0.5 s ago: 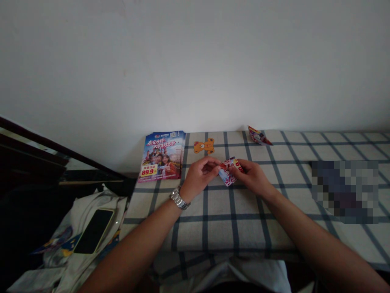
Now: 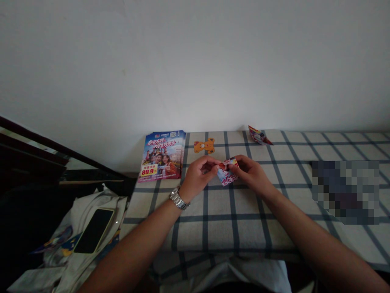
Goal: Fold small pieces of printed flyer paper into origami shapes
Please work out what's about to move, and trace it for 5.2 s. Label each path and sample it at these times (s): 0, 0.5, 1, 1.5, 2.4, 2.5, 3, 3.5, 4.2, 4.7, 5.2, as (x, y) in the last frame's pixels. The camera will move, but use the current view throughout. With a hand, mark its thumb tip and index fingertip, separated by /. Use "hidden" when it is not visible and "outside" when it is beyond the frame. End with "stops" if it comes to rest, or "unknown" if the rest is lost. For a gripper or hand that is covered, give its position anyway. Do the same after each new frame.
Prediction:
right hand: (230, 167)/(228, 164) (230, 167)/(233, 170) (231, 166)/(230, 172) (231, 164)/(230, 172) (225, 175)/(229, 179) (225, 175)/(228, 178) (225, 173)/(225, 172) (225, 173)/(225, 174) (225, 174)/(225, 174) (227, 173)/(230, 175) (228, 170)/(227, 170)

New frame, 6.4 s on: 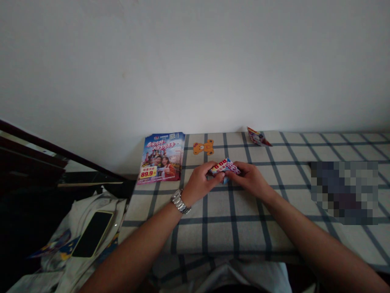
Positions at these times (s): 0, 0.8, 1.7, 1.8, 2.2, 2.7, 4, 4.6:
left hand: (225, 174)/(220, 174) (223, 172)/(221, 170) (222, 170)/(220, 168) (223, 171)/(220, 168) (223, 171)/(221, 170) (222, 171)/(219, 169) (216, 164)/(214, 165) (220, 168)/(218, 166)

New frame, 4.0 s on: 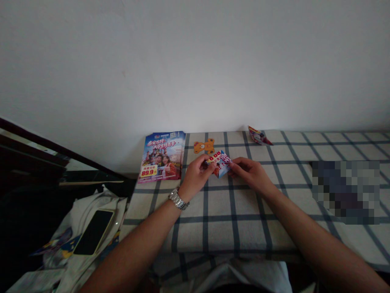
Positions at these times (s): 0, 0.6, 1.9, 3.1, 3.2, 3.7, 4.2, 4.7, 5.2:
left hand: (217, 163)/(214, 164) (221, 167)/(218, 165) (211, 171)/(223, 167) (221, 180)/(223, 172) (221, 179)/(223, 172) (221, 178)/(223, 172) (222, 181)/(224, 172) (221, 175)/(223, 172) (222, 177)/(221, 172)
right hand: (230, 166)/(228, 167) (229, 169)/(228, 169) (231, 171)/(225, 167) stops

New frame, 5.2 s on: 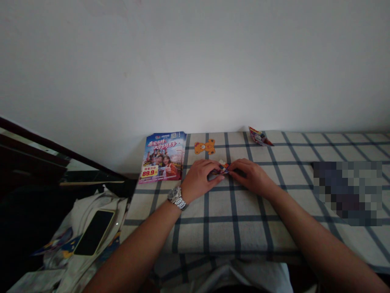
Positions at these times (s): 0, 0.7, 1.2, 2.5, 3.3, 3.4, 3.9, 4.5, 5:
right hand: (231, 174)/(229, 174) (230, 172)/(230, 170) (229, 168)/(229, 168) (227, 171)/(222, 162) (226, 172)/(225, 165) (226, 172)/(225, 165) (226, 173)/(226, 165) (228, 172)/(230, 163) (230, 168)/(228, 169)

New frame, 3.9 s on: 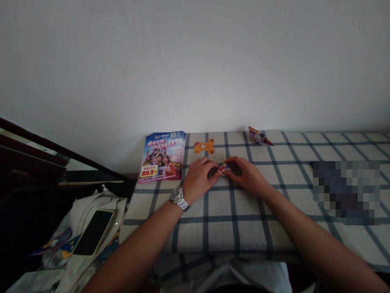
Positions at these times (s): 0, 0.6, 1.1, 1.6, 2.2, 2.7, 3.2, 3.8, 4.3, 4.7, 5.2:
right hand: (226, 173)/(225, 164) (228, 172)/(230, 163) (229, 168)/(228, 168) (229, 168)/(227, 168) (228, 170)/(226, 168) (228, 169)/(226, 169) (231, 166)/(229, 165) stops

